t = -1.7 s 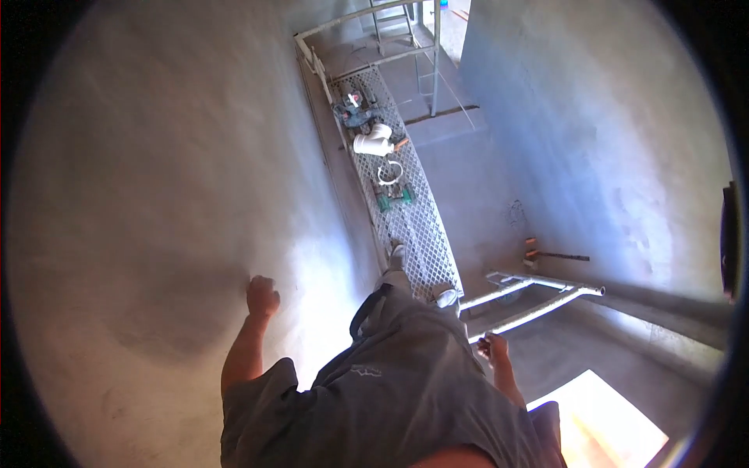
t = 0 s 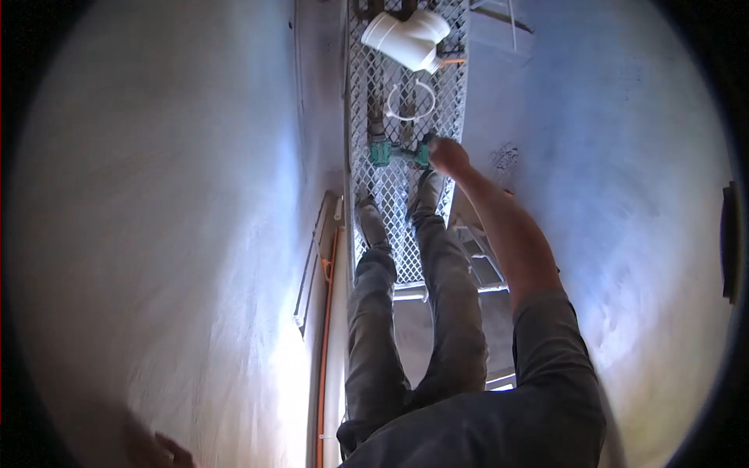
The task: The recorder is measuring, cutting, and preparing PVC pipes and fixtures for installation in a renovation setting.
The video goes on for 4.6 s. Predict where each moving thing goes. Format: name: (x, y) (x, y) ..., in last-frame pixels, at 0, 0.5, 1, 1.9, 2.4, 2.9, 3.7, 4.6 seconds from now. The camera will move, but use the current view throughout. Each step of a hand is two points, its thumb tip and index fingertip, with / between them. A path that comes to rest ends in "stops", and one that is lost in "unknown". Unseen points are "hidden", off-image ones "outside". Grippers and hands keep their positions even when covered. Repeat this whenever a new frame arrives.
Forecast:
white plastic pipe clamp: (411, 101) (410, 98) (414, 91) hidden outside outside outside outside
right hand: (432, 156)/(433, 153) (415, 121)/(414, 119) (425, 105)/(426, 103) outside outside outside outside (458, 460)/(465, 449)

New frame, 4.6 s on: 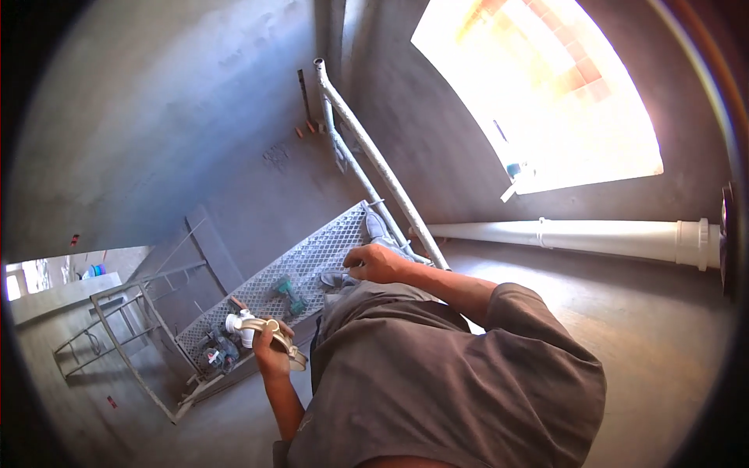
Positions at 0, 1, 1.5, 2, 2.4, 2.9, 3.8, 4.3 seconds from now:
white plastic pipe clamp: (272, 331) (291, 350) (257, 334) (257, 297) (269, 258) (300, 248) (259, 310) (253, 377)
left hand: (268, 331)/(271, 321) (286, 356)/(293, 340) (244, 342)/(245, 317) (257, 302)/(257, 278) (296, 256)/(276, 248) (316, 273)/(320, 260) (269, 315)/(263, 294) (255, 376)/(252, 367)
right hand: (354, 272)/(347, 264) (379, 208)/(378, 207) (396, 222)/(395, 221) (422, 227)/(420, 227) (378, 209)/(377, 210) (279, 181)/(278, 194) (319, 219)/(323, 227) (319, 243)/(324, 245)

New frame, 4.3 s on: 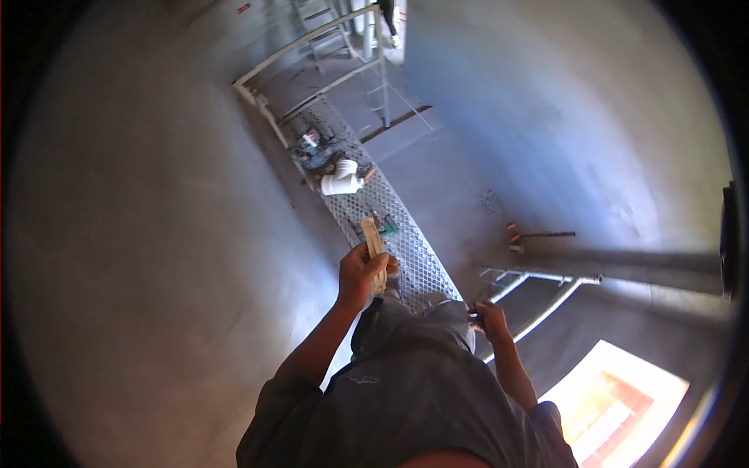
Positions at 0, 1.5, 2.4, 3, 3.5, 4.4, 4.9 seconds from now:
white plastic pipe clamp: (376, 249) (300, 257) (339, 236) (322, 237) (335, 229) (343, 226) (356, 233)
orange-handled pipe cutter: (369, 174) (369, 174) (369, 174) (369, 174) (368, 178) (381, 209) (382, 209)
left hand: (383, 256)/(384, 248) (298, 257)/(304, 247) (341, 236)/(344, 233) (322, 236)/(321, 238) (336, 230)/(334, 231) (344, 228)/(345, 227) (353, 228)/(356, 230)
right hand: (477, 303)/(472, 305) (441, 273)/(441, 276) (394, 238)/(395, 240) (376, 181)/(369, 173) (375, 179)/(368, 173) (395, 207)/(392, 201) (396, 203)/(394, 198)

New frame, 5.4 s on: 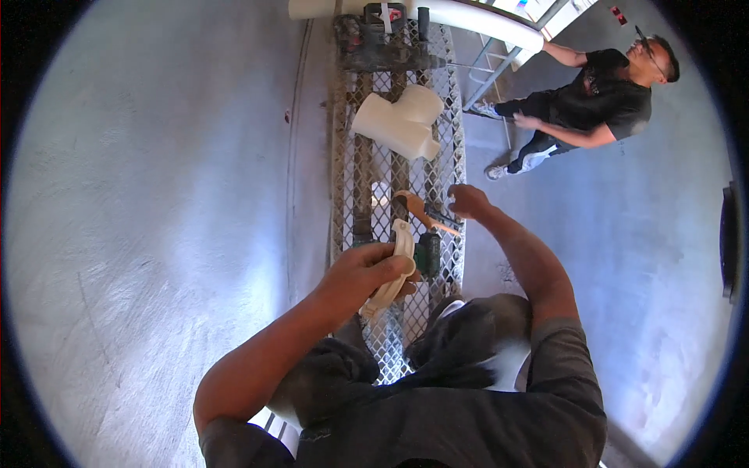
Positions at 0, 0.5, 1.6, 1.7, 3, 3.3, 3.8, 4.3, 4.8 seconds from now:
white plastic pipe clamp: (396, 267) (358, 220) (317, 204) (323, 201) (482, 235) (172, 348) (85, 293) (184, 398) hidden
left hand: (406, 259)/(407, 256) (360, 206)/(368, 203) (314, 194)/(321, 175) (317, 195)/(325, 176) (499, 226)/(490, 243) (215, 267)/(223, 308) (164, 237)/(155, 284) (437, 334)/(311, 386) unknown
right hand: (452, 205)/(451, 194) (433, 160)/(434, 151) (449, 161)/(451, 161) (451, 161)/(452, 161) (524, 310)/(527, 304) outside outside outside outside

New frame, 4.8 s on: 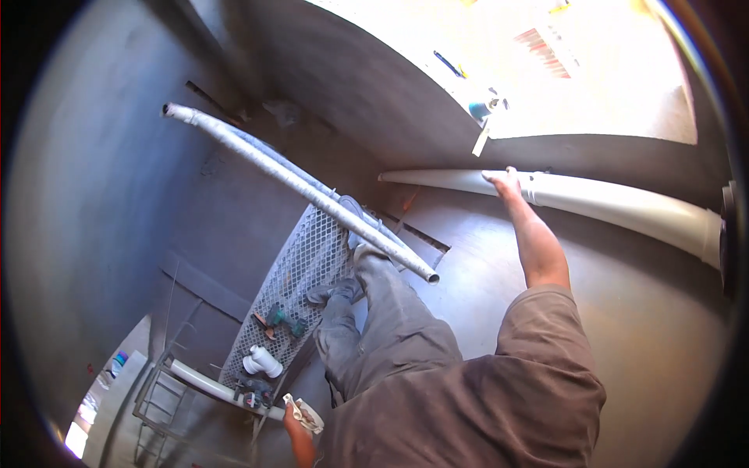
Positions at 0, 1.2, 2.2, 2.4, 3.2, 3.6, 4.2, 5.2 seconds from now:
white plastic pipe clamp: (304, 414) (322, 363) (331, 404) (340, 398) (381, 384) (346, 387) (306, 369) (317, 397)
blue glue can with yellow top: (481, 110) (475, 107) (297, 210) (257, 277) (264, 375) (274, 381) (276, 365) (289, 357)
left hand: (286, 403)/(298, 403) (310, 353)/(323, 360) (317, 395)/(329, 391) (329, 396)/(342, 391) (374, 385)/(380, 378) (342, 391)/(343, 381) (306, 373)/(300, 364) (319, 402)/(315, 395)
right hand: (484, 174)/(509, 167) (475, 107)/(485, 102) (324, 216)/(303, 175) (279, 269)/(243, 253) (271, 361)/(252, 370) (275, 366)/(265, 378) (274, 350)/(268, 362) (287, 344)/(281, 355)

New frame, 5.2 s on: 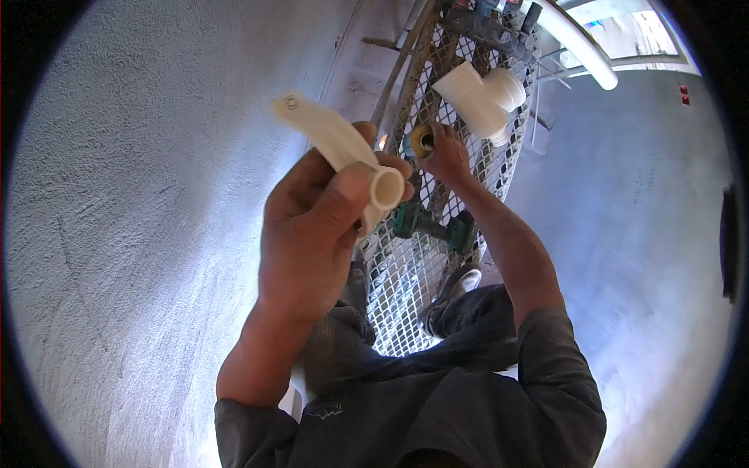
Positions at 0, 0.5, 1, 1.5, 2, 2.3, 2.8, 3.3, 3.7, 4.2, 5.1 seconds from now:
white plastic pipe clamp: (357, 164) (332, 160) (382, 161) (384, 156) (315, 174) (319, 174) (303, 157) (329, 183) (349, 187) (365, 190) (370, 195)
left hand: (348, 159)/(361, 136) (331, 161)/(338, 139) (371, 151)/(387, 133) (385, 158)/(388, 124) (280, 167)/(310, 133) (292, 163)/(320, 136) (293, 172)/(297, 128) (327, 198)/(334, 160) (344, 206)/(339, 161) (357, 209)/(349, 163) (367, 216)/(358, 163)
right hand: (420, 157)/(433, 122) (410, 162)/(427, 118) (444, 111)/(470, 69) (497, 82)/(499, 49) (386, 167)/(369, 119) (333, 193)/(322, 152) (343, 179)/(325, 138) (357, 205)/(339, 156) (439, 161)/(419, 73) (418, 159)/(403, 89) (426, 137)/(406, 74)

